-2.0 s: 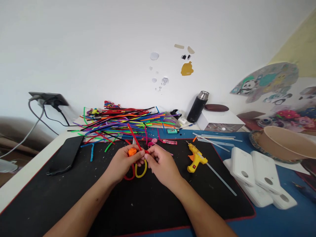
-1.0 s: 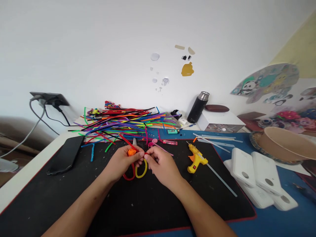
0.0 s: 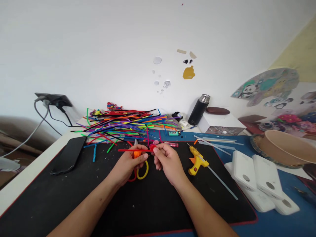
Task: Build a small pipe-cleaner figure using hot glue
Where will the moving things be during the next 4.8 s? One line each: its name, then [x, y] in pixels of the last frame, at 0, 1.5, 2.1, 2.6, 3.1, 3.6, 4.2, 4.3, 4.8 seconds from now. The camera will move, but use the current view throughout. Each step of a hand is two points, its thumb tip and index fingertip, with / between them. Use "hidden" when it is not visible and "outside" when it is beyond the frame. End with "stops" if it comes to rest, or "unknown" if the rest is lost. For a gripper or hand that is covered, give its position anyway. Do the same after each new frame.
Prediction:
orange pipe-cleaner figure: [137, 153] [129, 145] [131, 145] [134, 147] [138, 150] [140, 153] [143, 161] stops
red pipe cleaner with coiled end: [141, 151] [140, 142] [148, 183] [143, 183] stops
yellow hot glue gun: [198, 159] [198, 159] [198, 159] [198, 159] [197, 159] [197, 159] [162, 150] [159, 149] [158, 148]
left hand: [150, 154]/[147, 150] [137, 148]/[137, 141] [138, 148]/[140, 138] [141, 149]/[143, 141] [145, 153]/[147, 144] [148, 156]/[150, 149] [153, 167]/[151, 165] [152, 165]/[149, 163] [154, 170]/[149, 163]
right hand: [153, 147]/[154, 151] [154, 146]/[156, 153] [155, 177]/[162, 182] [169, 173]/[169, 177] [186, 177]/[188, 165] [190, 173]/[188, 168] [155, 172]/[152, 166] [153, 171]/[149, 163] [152, 169]/[148, 163]

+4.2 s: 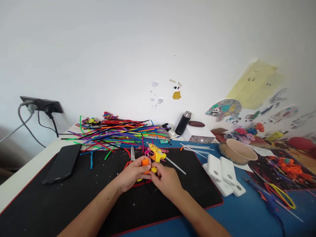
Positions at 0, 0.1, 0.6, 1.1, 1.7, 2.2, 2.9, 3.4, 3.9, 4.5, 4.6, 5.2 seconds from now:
orange pipe-cleaner figure: [145, 162] [144, 162] [143, 162] [139, 158] [141, 160] [138, 156] [134, 149] [135, 149] [135, 149] [128, 144] [126, 143] [124, 144]
yellow hot glue gun: [157, 155] [155, 154] [155, 152] [148, 146] [152, 147] [163, 148] [159, 151] [157, 152] [156, 152] [159, 150] stops
left hand: [154, 166]/[150, 165] [153, 164]/[149, 164] [154, 168]/[149, 164] [149, 161]/[145, 161] [151, 164]/[147, 163] [147, 156]/[146, 156] [137, 151]/[136, 148] [137, 151]/[138, 146] [138, 151]/[138, 146] [131, 143]/[131, 143] [126, 140]/[129, 142] [122, 140]/[129, 141]
right hand: [152, 173]/[149, 168] [150, 172]/[147, 166] [150, 169]/[146, 165] [156, 164]/[153, 160] [149, 149]/[144, 153] [160, 147]/[152, 152] [157, 149]/[150, 159] [155, 151]/[149, 163] [154, 151]/[149, 163] [157, 149]/[150, 159] stops

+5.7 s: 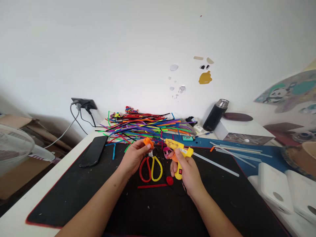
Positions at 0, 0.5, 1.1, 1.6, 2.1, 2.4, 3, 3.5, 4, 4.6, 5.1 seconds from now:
orange pipe-cleaner figure: [148, 142] [152, 144] [152, 145] [154, 146] [153, 145] [149, 143] [151, 145] [148, 145] [153, 146] stops
yellow hot glue gun: [179, 151] [178, 151] [177, 151] [175, 152] stops
left hand: [153, 145]/[152, 142] [157, 148]/[156, 143] [155, 146]/[156, 144] [158, 149]/[158, 145] [156, 148]/[155, 145] [150, 142]/[152, 142] [157, 148]/[156, 146] [153, 147]/[154, 148] [158, 149]/[158, 150] stops
right hand: [177, 147]/[169, 158] [175, 148]/[167, 159] [174, 149]/[167, 159] [171, 151]/[164, 161] [170, 150]/[164, 161] [171, 150]/[165, 160] [171, 150]/[165, 161] [168, 152]/[164, 162] [168, 153]/[164, 163] [168, 153]/[166, 167] [168, 153]/[167, 168]

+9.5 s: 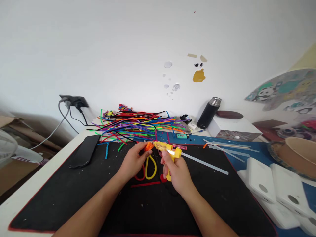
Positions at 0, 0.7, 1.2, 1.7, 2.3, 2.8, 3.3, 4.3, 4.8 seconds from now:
left hand: [151, 150]/[153, 145] [150, 148]/[152, 142] [150, 147]/[148, 143] stops

